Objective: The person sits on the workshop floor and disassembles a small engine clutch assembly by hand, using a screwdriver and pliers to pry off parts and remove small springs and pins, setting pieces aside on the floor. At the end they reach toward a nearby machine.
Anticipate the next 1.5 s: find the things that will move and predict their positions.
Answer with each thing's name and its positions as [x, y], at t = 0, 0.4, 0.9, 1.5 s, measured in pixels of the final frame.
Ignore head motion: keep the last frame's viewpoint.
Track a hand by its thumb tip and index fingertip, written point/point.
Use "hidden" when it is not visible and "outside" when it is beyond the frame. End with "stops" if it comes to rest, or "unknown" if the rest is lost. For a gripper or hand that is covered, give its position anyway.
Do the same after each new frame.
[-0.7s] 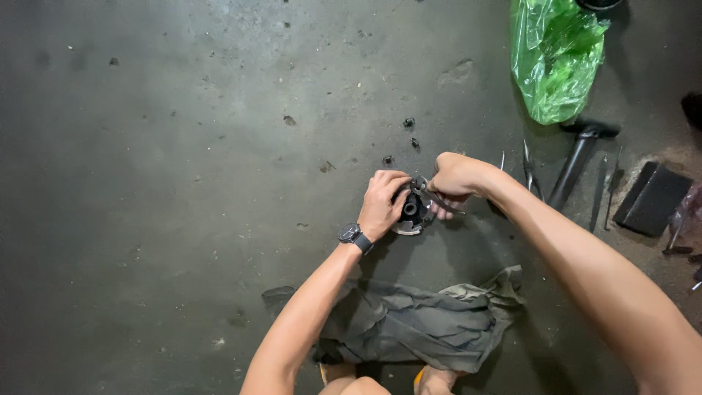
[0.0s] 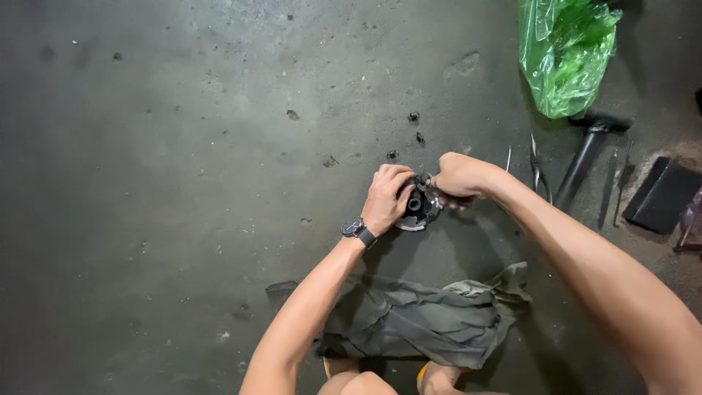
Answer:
metal pliers: [442, 193] [451, 198] [436, 152] [430, 163]
left hand: [412, 187]/[413, 175] [417, 203]/[409, 175] [418, 233]/[403, 181] [417, 235]/[405, 182]
right hand: [431, 182]/[442, 199] [441, 187]/[446, 204] [438, 154]/[434, 163] [431, 168]/[433, 176]

